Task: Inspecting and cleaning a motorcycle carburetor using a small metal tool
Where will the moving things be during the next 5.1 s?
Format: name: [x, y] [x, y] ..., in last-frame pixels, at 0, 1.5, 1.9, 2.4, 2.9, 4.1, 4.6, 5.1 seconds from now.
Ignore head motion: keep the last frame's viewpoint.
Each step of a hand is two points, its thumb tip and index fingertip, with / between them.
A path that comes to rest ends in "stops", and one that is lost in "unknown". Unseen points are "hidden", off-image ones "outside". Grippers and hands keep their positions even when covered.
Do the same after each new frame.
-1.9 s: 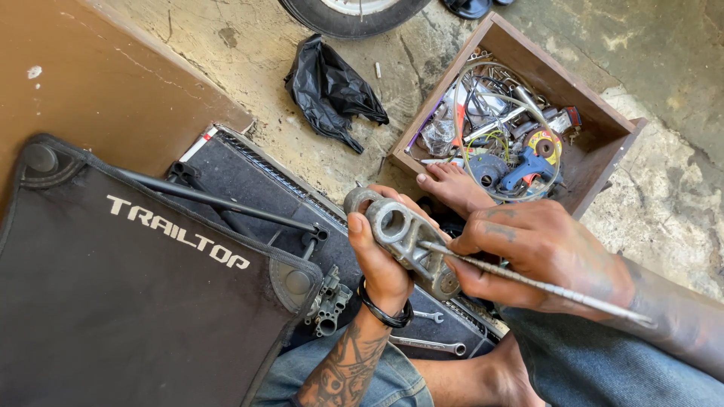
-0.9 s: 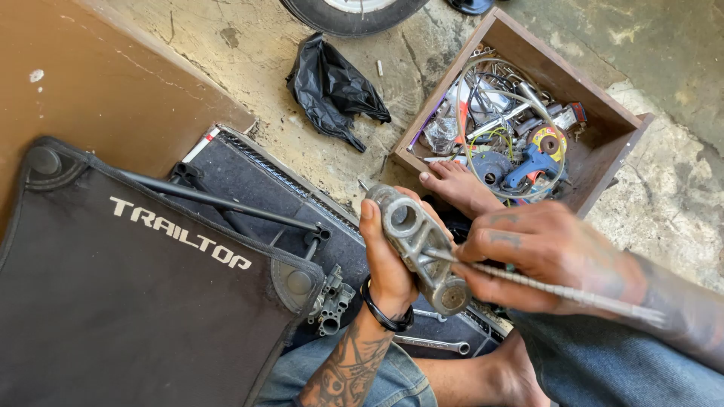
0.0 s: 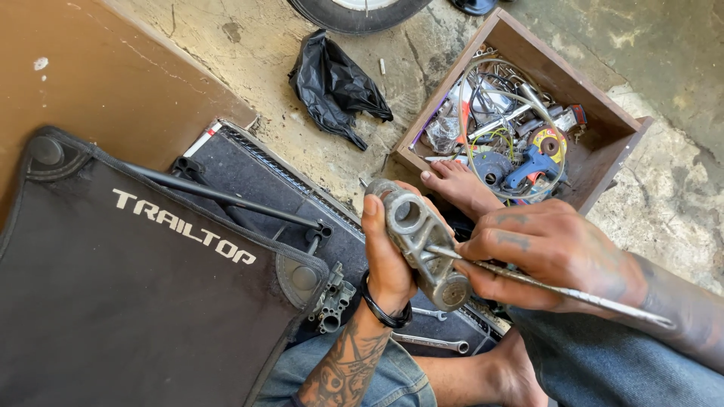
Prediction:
grey cast metal linkage part: [419, 243] [424, 244] [428, 248] [431, 246] [414, 236] [420, 229] stops
long thin metal rod tool: [549, 286] [556, 286] [549, 293] [557, 279] [553, 277] [531, 289] [530, 287] [569, 270]
left hand: [368, 200]/[420, 199] [373, 196]/[423, 204] [378, 189]/[435, 224] [385, 185]/[443, 224] [388, 214]/[407, 199] [377, 194]/[406, 189] [379, 190]/[409, 187] [360, 200]/[401, 181]
right hand: [459, 274]/[462, 261] [465, 275]/[467, 262] [464, 275]/[465, 261] [468, 268]/[465, 253] [466, 270]/[470, 264] [462, 249]/[465, 236] [469, 251]/[471, 240] [488, 235]/[494, 217]

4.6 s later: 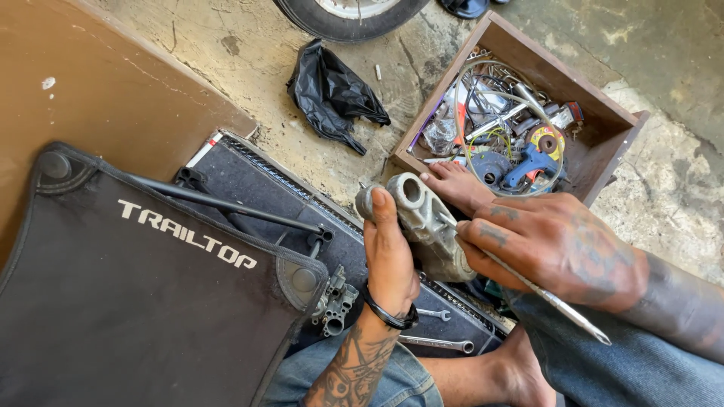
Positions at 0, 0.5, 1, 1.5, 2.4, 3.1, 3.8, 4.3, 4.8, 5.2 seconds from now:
long thin metal rod tool: [526, 282] [562, 263] [527, 285] [517, 289] [522, 293] [528, 292] [527, 281] [565, 244] [547, 287] [537, 306]
left hand: [376, 192]/[406, 189] [357, 203]/[398, 182] [348, 211]/[387, 185] [370, 210]/[385, 189] [383, 198]/[404, 193] [368, 199]/[401, 196] [390, 197]/[418, 195] [381, 196]/[412, 185] stops
right hand: [465, 248]/[467, 237] [483, 232]/[487, 213] [459, 247]/[462, 233] [457, 252]/[462, 242] [467, 250]/[459, 241] [472, 261]/[463, 240] [462, 248]/[459, 234] [484, 236]/[475, 232] [480, 265]/[463, 245] [491, 272]/[477, 261]

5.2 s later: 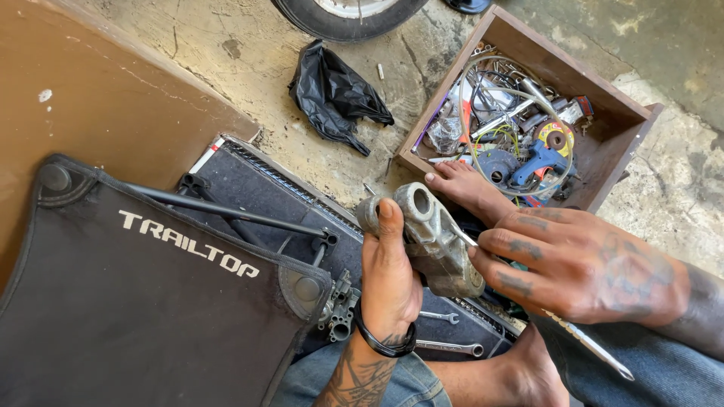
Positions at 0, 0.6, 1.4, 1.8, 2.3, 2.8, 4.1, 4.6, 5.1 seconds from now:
grey cast metal linkage part: [430, 237] [430, 232] [433, 241] [438, 244] [437, 246] [442, 250] [444, 251] [440, 246] [425, 243]
long thin metal rod tool: [546, 312] [544, 314] [582, 247] [572, 281] [573, 290] [586, 285] [586, 291] [588, 294] [568, 282]
left hand: [385, 204]/[410, 185] [395, 200]/[415, 193] [388, 203]/[423, 194] [396, 206]/[419, 192] [402, 208]/[416, 190] [406, 208]/[426, 193] [408, 209]/[424, 189] [404, 209]/[414, 184] [384, 209]/[415, 201]
right hand: [497, 277]/[483, 266] [477, 270]/[487, 269] [493, 250]/[478, 237] [488, 266]/[474, 242] [498, 276]/[478, 257] [501, 270]/[484, 250] [504, 272]/[485, 255] [504, 275]/[485, 256] [506, 266]/[490, 249]

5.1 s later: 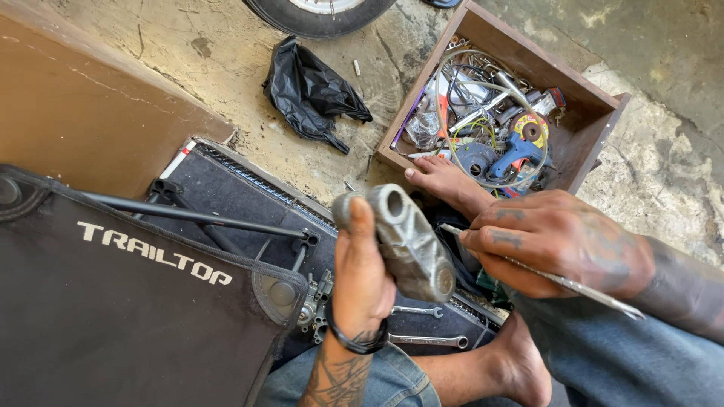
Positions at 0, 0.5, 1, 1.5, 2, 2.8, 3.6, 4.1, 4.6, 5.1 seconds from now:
long thin metal rod tool: [542, 272] [537, 275] [531, 274] [530, 258] [514, 270] [517, 278] [523, 282] [521, 286] [551, 294] [562, 292]
left hand: [360, 207]/[394, 197] [347, 205]/[386, 197] [361, 204]/[386, 193] [343, 210]/[394, 211] [348, 210]/[388, 205] [361, 202]/[375, 190] [366, 205]/[378, 191] [375, 204]/[380, 188] [381, 225]/[387, 208] [370, 240]/[375, 214]
right hand: [482, 260]/[466, 243] [467, 270]/[448, 246] [454, 260]/[438, 245] [449, 255]/[435, 241] [442, 256]/[431, 237] [456, 262]/[433, 242] [458, 266]/[439, 246] [460, 267]/[439, 249] [473, 276]/[450, 257] [477, 280]/[457, 260]

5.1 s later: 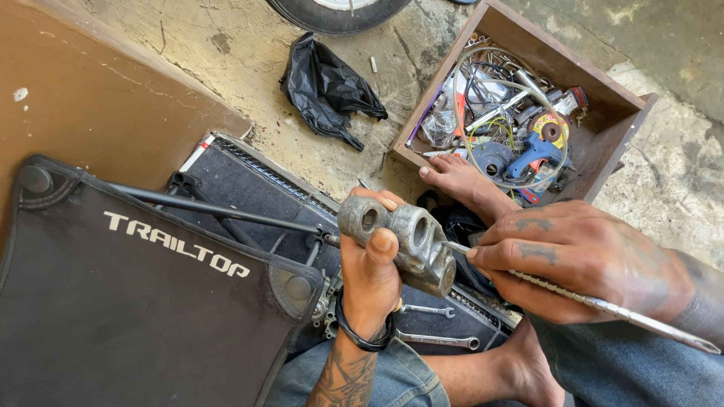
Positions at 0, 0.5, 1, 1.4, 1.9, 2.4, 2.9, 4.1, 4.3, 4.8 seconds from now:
grey cast metal linkage part: [405, 241] [410, 242] [413, 239] [392, 239] [392, 238] [393, 239] [402, 237] [388, 235] [388, 236] [395, 235]
long thin metal rod tool: [580, 297] [564, 287] [559, 226] [575, 261] [557, 292] [554, 295] [542, 282] [536, 288] [539, 291] [526, 260]
left hand: [385, 238]/[390, 213] [400, 231]/[395, 215] [379, 229]/[394, 208] [368, 240]/[374, 211] [370, 240]/[374, 212] [376, 235]/[375, 211] [381, 223]/[379, 213] [361, 242]/[367, 209] [361, 240]/[369, 209] [364, 224]/[372, 206]
right hand: [492, 282]/[472, 262] [482, 276]/[459, 257] [480, 250]/[471, 242] [491, 268]/[471, 252] [484, 275]/[461, 254] [484, 280]/[460, 255] [467, 267]/[449, 249] [469, 272]/[453, 254] [468, 272]/[455, 253] [455, 256]/[444, 243]

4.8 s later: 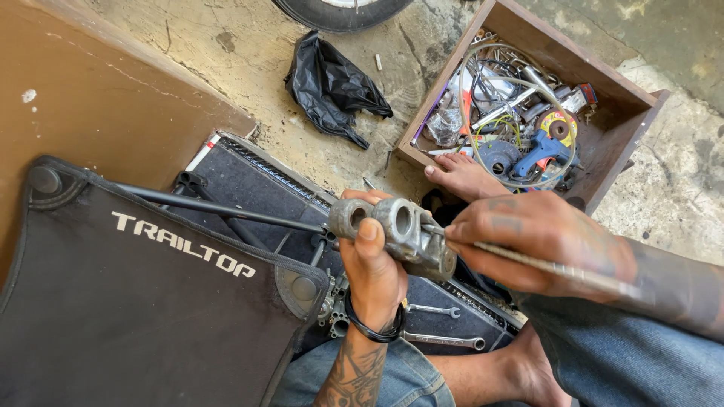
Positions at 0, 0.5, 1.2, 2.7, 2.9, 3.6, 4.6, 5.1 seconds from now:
grey cast metal linkage part: [398, 235] [392, 234] [403, 231] [408, 214] [422, 224] [417, 225] [409, 225] [404, 222]
long thin metal rod tool: [532, 261] [554, 262] [536, 211] [627, 211] [606, 234] [562, 235] [557, 271] [541, 283]
left hand: [367, 224]/[376, 206] [358, 232]/[366, 209] [365, 224]/[378, 208] [368, 198]/[388, 179] [389, 210]/[399, 188] [384, 236]/[392, 199] [381, 244]/[393, 203] [363, 218]/[395, 197]
right hand: [459, 257]/[449, 243] [469, 255]/[468, 241] [461, 229]/[461, 226] [538, 224]/[528, 206] [517, 244]/[504, 233] [480, 238]/[472, 230] [481, 264]/[462, 258] [466, 262]/[454, 252]

